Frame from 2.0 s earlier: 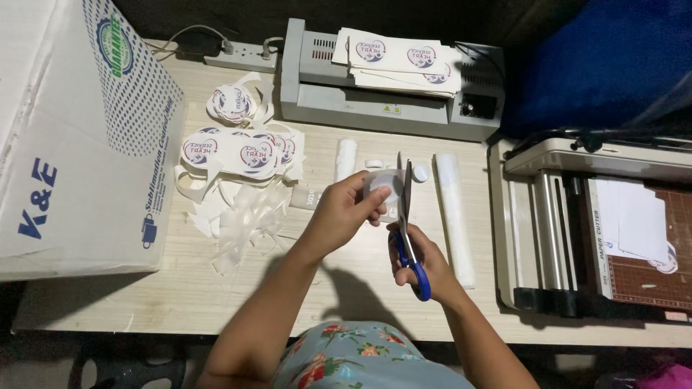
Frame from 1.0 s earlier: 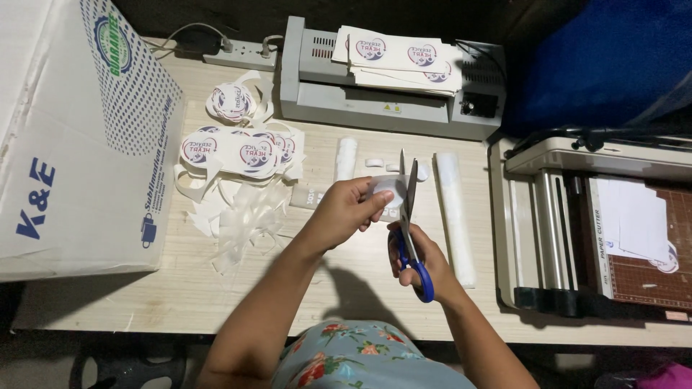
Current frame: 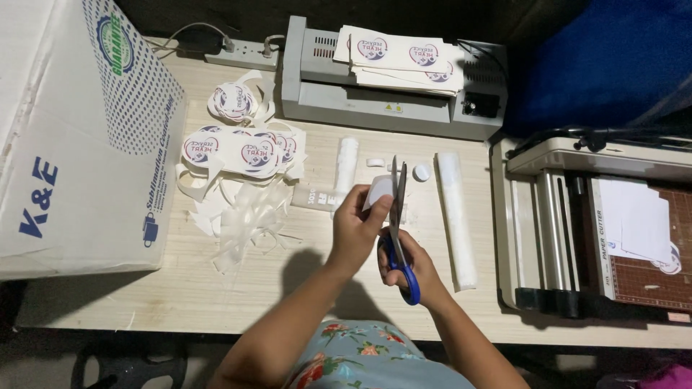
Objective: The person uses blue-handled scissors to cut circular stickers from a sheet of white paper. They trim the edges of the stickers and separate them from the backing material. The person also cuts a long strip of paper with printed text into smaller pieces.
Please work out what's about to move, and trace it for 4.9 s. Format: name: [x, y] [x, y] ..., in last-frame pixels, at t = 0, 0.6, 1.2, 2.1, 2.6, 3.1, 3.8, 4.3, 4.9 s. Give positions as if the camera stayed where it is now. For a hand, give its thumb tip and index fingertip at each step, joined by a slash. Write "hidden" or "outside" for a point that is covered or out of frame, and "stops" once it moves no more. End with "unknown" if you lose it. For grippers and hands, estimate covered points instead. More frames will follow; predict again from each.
blue-handled scissors: [396, 236] [399, 238] [405, 239] [410, 238] [415, 241] [428, 243] [415, 240] [408, 241] [399, 240]
small white round sticker: [379, 192] [388, 195] [388, 195] [394, 198] [395, 200] [402, 207] [387, 205] [384, 202] [383, 193]
left hand: [387, 199]/[385, 197] [397, 200]/[394, 214] [392, 205]/[390, 216] [398, 209]/[390, 222] [400, 211]/[392, 223] [407, 217]/[402, 229] [394, 217]/[388, 219] [387, 206]/[391, 205] [375, 194]/[383, 191]
right hand: [394, 283]/[376, 232] [402, 288]/[379, 232] [403, 292]/[384, 235] [414, 294]/[388, 235] [426, 294]/[392, 241] [445, 300]/[407, 246] [427, 291]/[396, 244] [420, 291]/[387, 243] [407, 289]/[380, 240]

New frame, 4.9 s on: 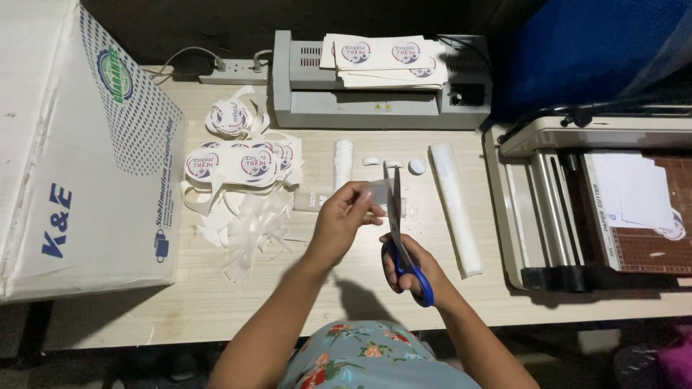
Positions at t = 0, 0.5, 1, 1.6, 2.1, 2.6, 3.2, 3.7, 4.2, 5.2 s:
blue-handled scissors: [397, 238] [397, 231] [394, 225] [399, 225] [401, 228] [401, 229] [416, 166] [397, 155] [391, 157] [390, 255]
small white round sticker: [377, 193] [377, 183] [376, 186] [379, 192] [379, 198] [377, 200] [375, 199] [359, 184] [354, 194] [346, 176]
left hand: [369, 195]/[377, 191] [373, 186]/[376, 191] [373, 187]/[372, 194] [375, 193]/[372, 203] [375, 195]/[376, 200] [373, 197]/[373, 205] [369, 198]/[371, 194] [355, 225]/[342, 209] [364, 225]/[346, 211] [340, 176]/[339, 190]
right hand: [407, 284]/[379, 239] [412, 280]/[375, 228] [404, 279]/[373, 221] [404, 277]/[379, 225] [407, 280]/[382, 229] [406, 284]/[381, 231] [381, 209]/[394, 166] [369, 188]/[379, 155] [363, 196]/[373, 165] [424, 295]/[373, 265]

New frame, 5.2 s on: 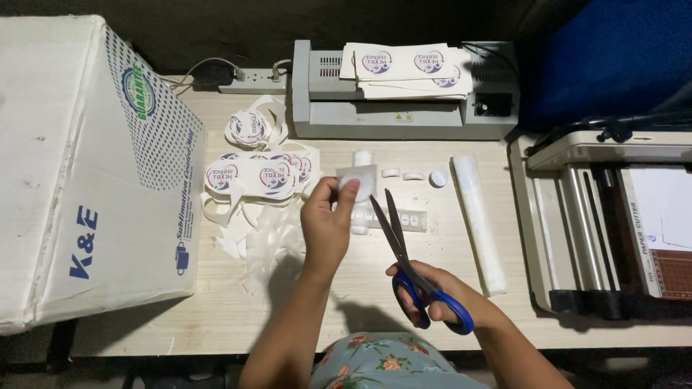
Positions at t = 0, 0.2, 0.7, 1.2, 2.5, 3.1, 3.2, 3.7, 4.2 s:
blue-handled scissors: [404, 265] [406, 257] [415, 240] [413, 240] [419, 242] [429, 238] [428, 238] [460, 191] [455, 169]
small white round sticker: [359, 183] [367, 194] [384, 210] [385, 210] [394, 213] [395, 210] [395, 208] [390, 200] [401, 188]
left hand: [353, 183]/[352, 196] [366, 190]/[365, 197] [381, 206]/[380, 207] [382, 205]/[383, 211] [394, 206]/[390, 218] [392, 205]/[395, 204] [393, 203]/[395, 203] [380, 190]/[379, 191] [417, 238]/[407, 217]
right hand: [440, 311]/[387, 274] [438, 304]/[386, 265] [425, 303]/[395, 240] [422, 300]/[393, 244] [439, 300]/[398, 245] [436, 297]/[413, 240] [436, 295]/[412, 241] [425, 240]/[431, 192] [409, 198]/[428, 169]

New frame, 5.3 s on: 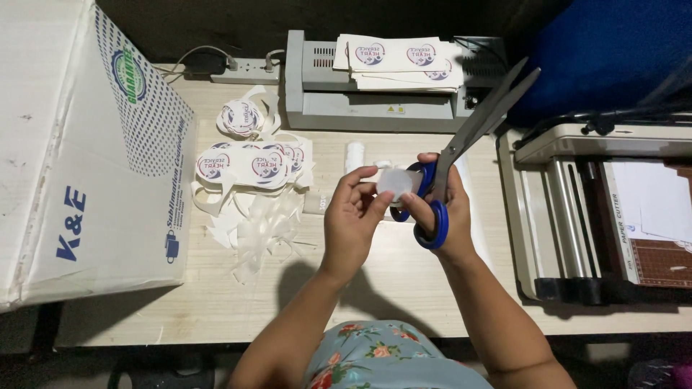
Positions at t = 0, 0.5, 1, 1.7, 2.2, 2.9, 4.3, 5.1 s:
blue-handled scissors: [447, 160] [377, 87] [320, 77] [386, 142] [378, 249] [387, 223] [405, 227] [413, 229]
small white round sticker: [396, 185] [337, 121] [279, 122] [347, 177] [337, 172] [361, 185] [372, 193] [376, 195]
left hand: [392, 196]/[379, 169] [584, 355]/[576, 354] [575, 365]/[574, 377] [352, 178]/[349, 181] [339, 173]/[341, 176] [367, 187]/[369, 193] [379, 197]/[377, 203] [382, 199]/[378, 207]
right hand: [403, 196]/[420, 159] [348, 128]/[358, 90] [289, 134]/[293, 81] [357, 185]/[364, 152] [387, 288]/[362, 257] [377, 272]/[369, 224] [406, 281]/[388, 227] [418, 281]/[398, 230]

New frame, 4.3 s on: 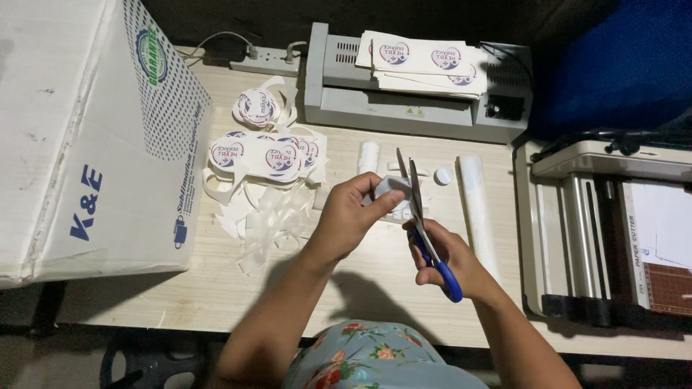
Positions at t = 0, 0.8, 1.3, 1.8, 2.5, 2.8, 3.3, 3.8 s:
blue-handled scissors: [421, 229] [429, 231] [418, 233] [407, 239] [408, 237] [414, 232] [412, 234] [418, 235]
left hand: [399, 196]/[395, 202] [403, 198]/[396, 206] [407, 203]/[382, 171] [395, 201]/[382, 187] [374, 194]/[366, 187] [403, 211]/[404, 213] [398, 189]/[399, 200] [399, 195]/[398, 206]
right hand: [420, 285]/[402, 227] [431, 286]/[411, 231] [413, 285]/[399, 238] [402, 289]/[389, 240] [401, 285]/[387, 238] [405, 276]/[395, 234] [408, 286]/[392, 232] [418, 287]/[398, 232]

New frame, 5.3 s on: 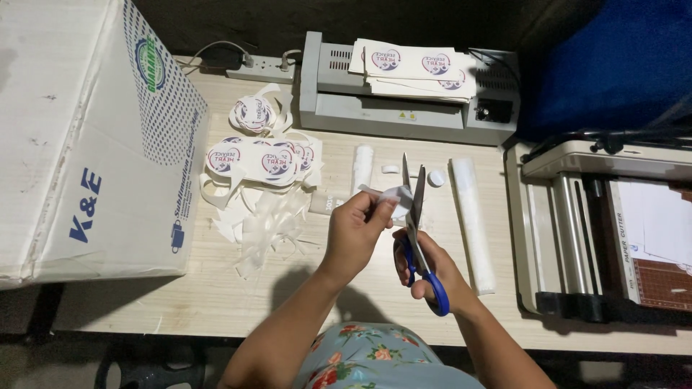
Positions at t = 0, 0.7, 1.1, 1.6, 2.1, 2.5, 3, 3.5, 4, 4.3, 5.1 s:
blue-handled scissors: [414, 236] [414, 237] [418, 238] [421, 238] [425, 238] [425, 239] [425, 239] [429, 242] [439, 200] [429, 193] [458, 188]
small white round sticker: [396, 201] [398, 203] [397, 203] [400, 207] [402, 211] [402, 212] [401, 215] [397, 220] [397, 232] [393, 229] hidden
left hand: [393, 203]/[394, 209] [394, 206]/[395, 213] [392, 202]/[393, 211] [394, 205]/[398, 213] [397, 209]/[398, 217] [398, 209]/[396, 221] [397, 212]/[389, 227] [393, 216]/[387, 230] [402, 232]/[400, 234] [392, 220]/[399, 207] [324, 241]/[321, 245]
right hand: [420, 294]/[392, 236] [421, 296]/[394, 236] [423, 296]/[399, 238] [428, 299]/[403, 238] [440, 299]/[408, 238] [440, 300]/[405, 241] [446, 300]/[406, 241] [442, 299]/[413, 243] [425, 255]/[414, 205] [403, 229]/[409, 196] [440, 197]/[457, 189]

